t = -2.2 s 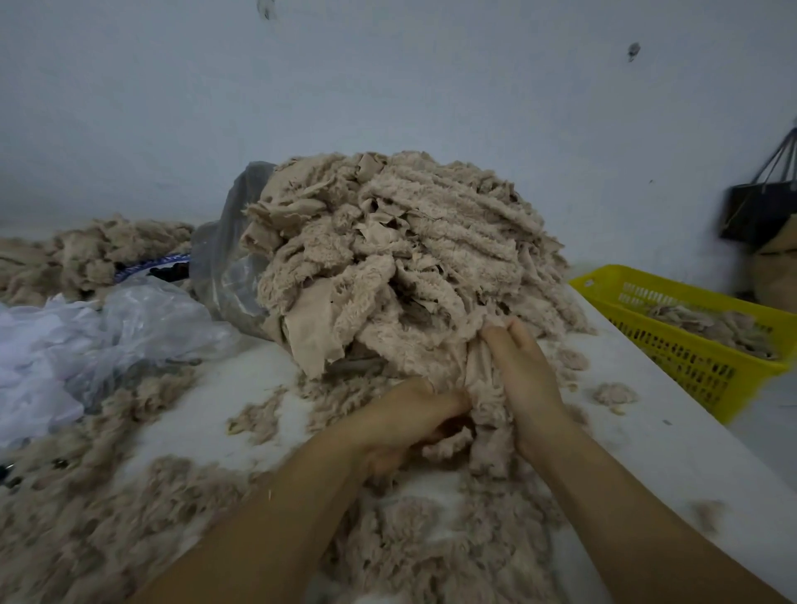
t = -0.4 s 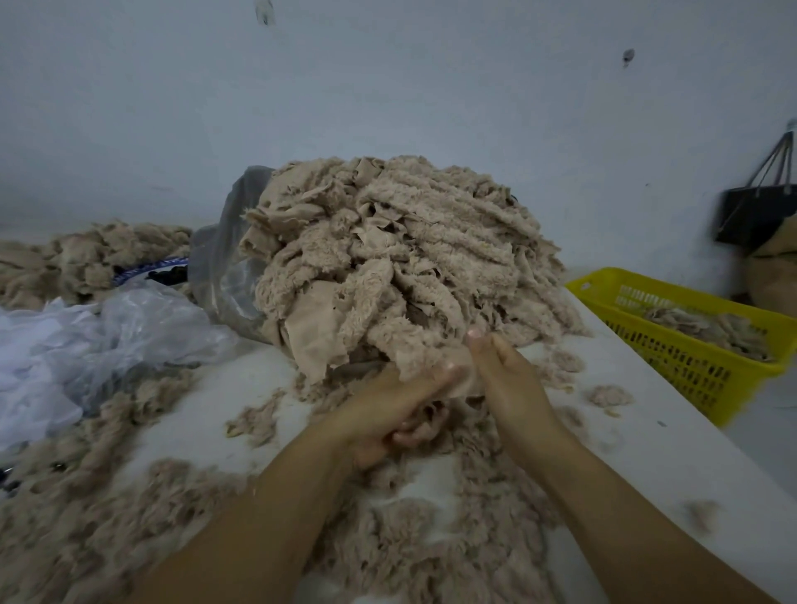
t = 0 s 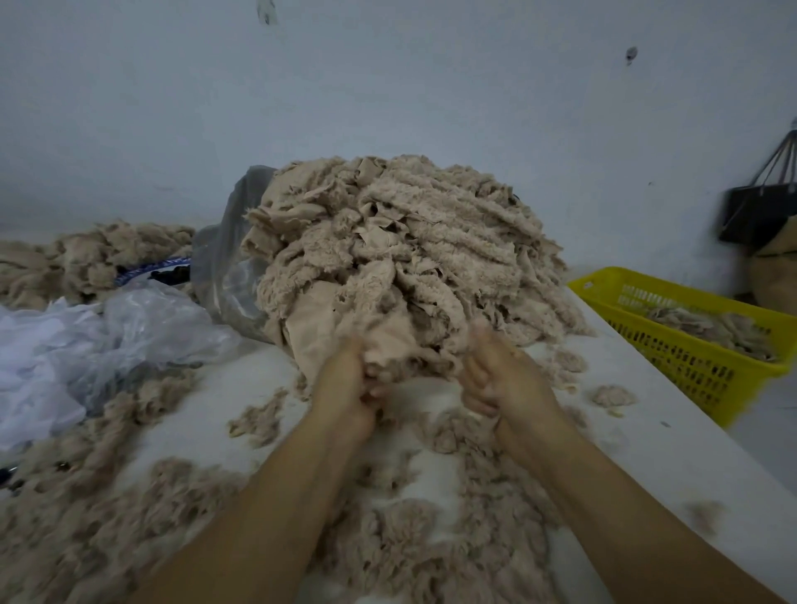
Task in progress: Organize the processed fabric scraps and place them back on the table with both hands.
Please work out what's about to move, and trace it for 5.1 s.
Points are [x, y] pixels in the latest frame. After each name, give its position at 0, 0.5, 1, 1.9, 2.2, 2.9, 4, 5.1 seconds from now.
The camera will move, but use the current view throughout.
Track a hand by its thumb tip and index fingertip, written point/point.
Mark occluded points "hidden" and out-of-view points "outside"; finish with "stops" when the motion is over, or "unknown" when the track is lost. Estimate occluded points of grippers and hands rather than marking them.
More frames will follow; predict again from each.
beige frayed fabric scrap: [392, 346] [425, 359] [447, 345] [372, 376] [413, 370] [391, 362] [406, 360] [392, 346]
left hand: [360, 334]/[378, 333] [437, 328]/[472, 409] [477, 367]/[463, 411] [361, 327]/[374, 322] [380, 325]/[403, 328] [347, 330]/[341, 335] [397, 341]/[431, 343] [305, 325]/[301, 315]
right hand: [478, 316]/[476, 366] [438, 341]/[424, 372] [479, 326]/[464, 344] [384, 431]/[398, 440] [453, 345]/[455, 377] [441, 343]/[456, 385] [420, 354]/[421, 376] [473, 347]/[492, 367]

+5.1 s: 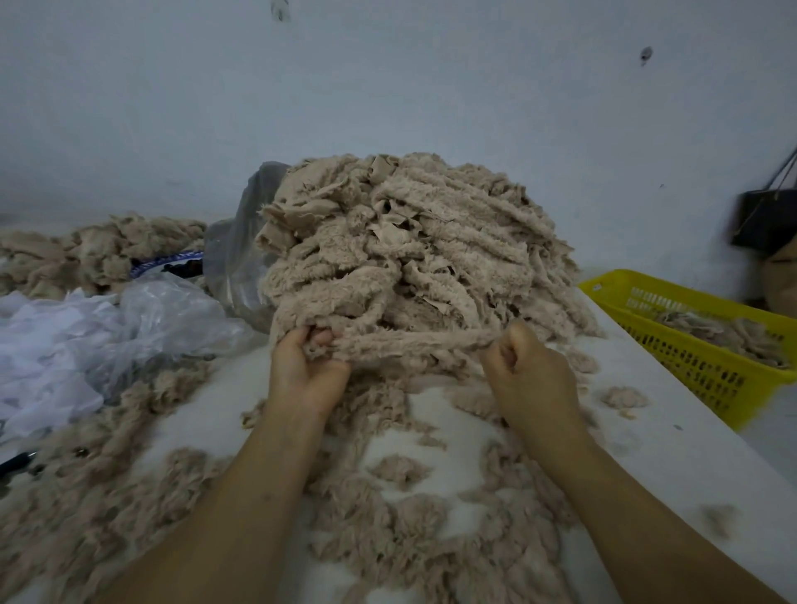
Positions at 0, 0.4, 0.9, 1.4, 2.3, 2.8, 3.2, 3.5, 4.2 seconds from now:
beige frayed fabric scrap: [405, 342] [437, 344] [439, 350] [431, 364] [477, 344] [451, 389] [425, 367] [485, 367] [441, 403]
left hand: [318, 320]/[315, 310] [395, 316]/[415, 331] [412, 349]/[419, 340] [414, 375]/[431, 359] [315, 319]/[321, 327] [425, 337]/[439, 343] [363, 312]/[388, 314] [308, 298]/[361, 306] [372, 311]/[384, 307]
right hand: [486, 346]/[506, 366] [494, 333]/[479, 353] [499, 329]/[504, 370] [466, 341]/[468, 359] [524, 320]/[511, 374] [450, 352]/[472, 412] [479, 336]/[499, 397] [524, 312]/[506, 367] [448, 364]/[438, 406]

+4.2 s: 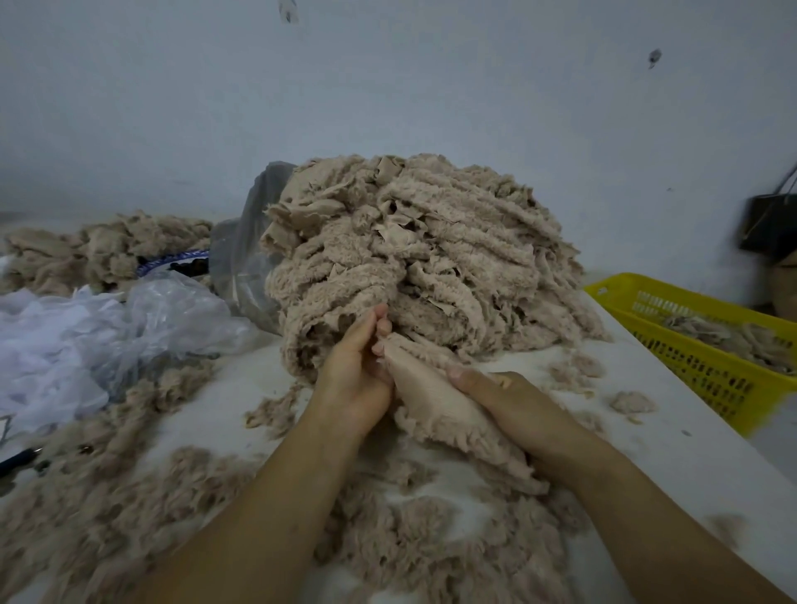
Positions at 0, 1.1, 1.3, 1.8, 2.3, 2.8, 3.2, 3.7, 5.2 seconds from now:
beige frayed fabric scrap: [446, 405] [416, 350] [413, 334] [388, 353] [439, 383] [682, 326] hidden hidden hidden
beige frayed fabric scrap: hidden hidden hidden hidden hidden hidden [449, 342] [460, 365] [433, 358]
left hand: [377, 312]/[389, 308] [378, 301]/[391, 301] [364, 303]/[376, 300] [359, 307]/[387, 300] [421, 331]/[443, 346] [332, 319]/[308, 296] [477, 386]/[474, 387] [414, 374]/[412, 367] [377, 286]/[387, 344]
right hand: [453, 366]/[442, 408] [446, 380]/[445, 394] [492, 335]/[493, 335] [474, 338]/[455, 372] [453, 364]/[443, 373] [632, 339]/[602, 353] [466, 346]/[438, 366] [514, 326]/[524, 368] [523, 337]/[526, 337]

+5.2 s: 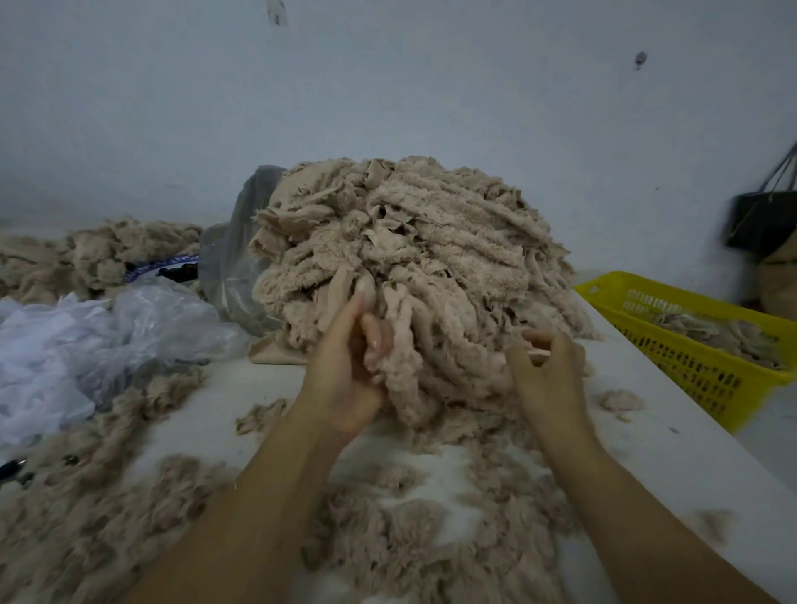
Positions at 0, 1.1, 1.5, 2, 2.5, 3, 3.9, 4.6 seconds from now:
beige frayed fabric scrap: [423, 361] [488, 414] [401, 364] [451, 386] [438, 372] [452, 362] [432, 367] [391, 355]
left hand: [366, 290]/[376, 348] [484, 380]/[459, 412] [341, 308]/[350, 301] [489, 400]/[488, 400] [413, 322]/[440, 333] [455, 370]/[464, 378] [396, 291]/[440, 316] [326, 297]/[358, 297]
right hand: [514, 339]/[516, 338] [481, 328]/[444, 353] [565, 346]/[523, 340] [459, 341]/[438, 348] [521, 319]/[492, 318] [544, 312]/[512, 316] [468, 335]/[451, 350] [437, 357]/[438, 409]

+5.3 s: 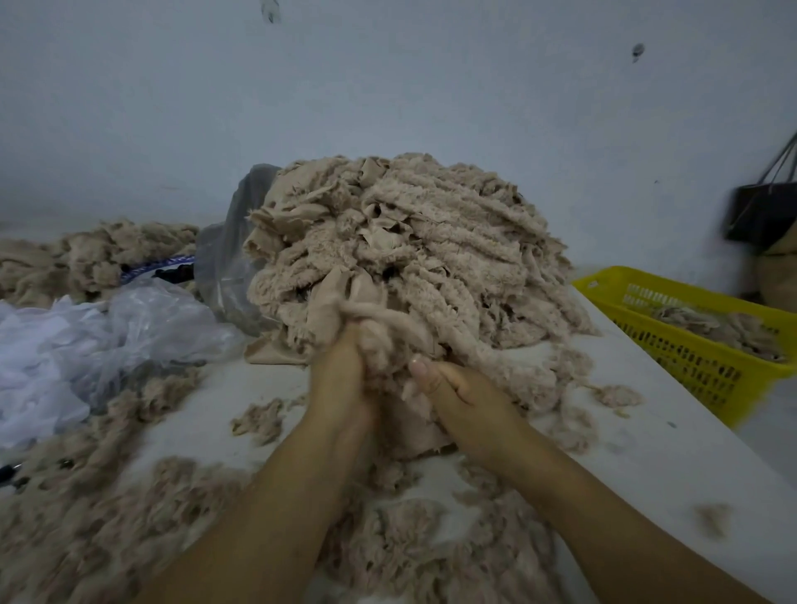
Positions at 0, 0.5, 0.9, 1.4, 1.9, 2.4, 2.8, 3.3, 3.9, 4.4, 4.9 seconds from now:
beige frayed fabric scrap: [396, 367] [455, 399] [415, 402] [463, 441] [434, 473] [386, 407] [471, 364] [585, 303] hidden hidden hidden
left hand: [352, 312]/[368, 318] [506, 433]/[505, 419] [389, 311]/[430, 334] [495, 386]/[502, 400] [481, 427]/[472, 446] [354, 299]/[388, 306] [423, 326]/[430, 324] [410, 330]/[419, 339] [441, 381]/[431, 398] [381, 326]/[436, 350] [411, 321]/[430, 326]
right hand: [419, 360]/[425, 405] [451, 347]/[432, 366] [408, 400]/[427, 429] [460, 329]/[416, 355] [516, 329]/[478, 341] [377, 418]/[380, 413] [491, 316]/[464, 312] [627, 293]/[588, 290] [451, 349]/[434, 357] [452, 338]/[471, 374] [467, 331]/[466, 356]

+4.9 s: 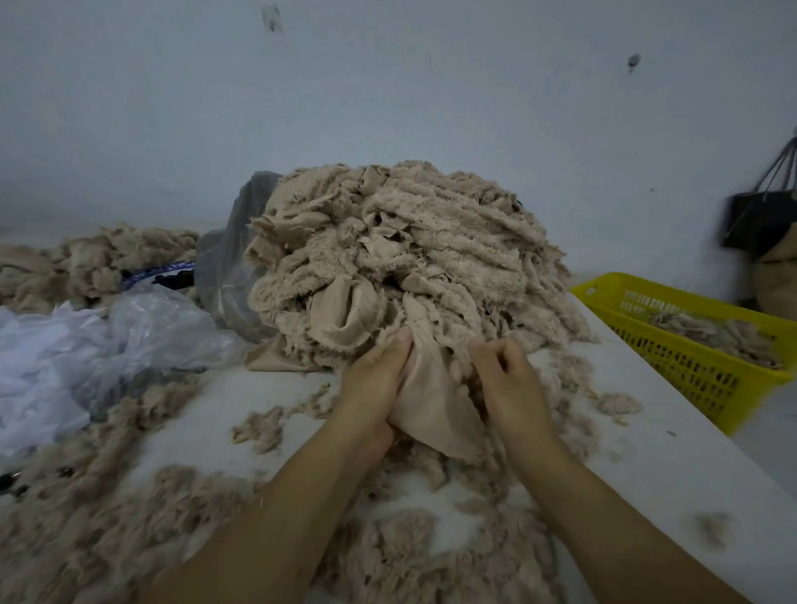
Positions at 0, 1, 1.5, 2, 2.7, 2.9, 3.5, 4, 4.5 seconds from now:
beige frayed fabric scrap: [433, 399] [403, 399] [366, 376] [444, 453] [423, 446] [422, 449] [407, 440] [409, 438] [402, 428]
left hand: [412, 329]/[431, 334] [399, 318]/[421, 329] [364, 304]/[390, 303] [464, 387]/[463, 397] [408, 334]/[430, 337] [431, 338]/[449, 344] [401, 326]/[437, 349] [423, 334]/[444, 342] [410, 353]/[422, 356]
right hand: [467, 339]/[466, 364] [454, 355]/[468, 318] [515, 363]/[524, 392] [460, 364]/[441, 341] [465, 373]/[457, 355] [444, 367]/[434, 328] [464, 369]/[452, 335] [478, 369]/[471, 352] [460, 371]/[469, 318]

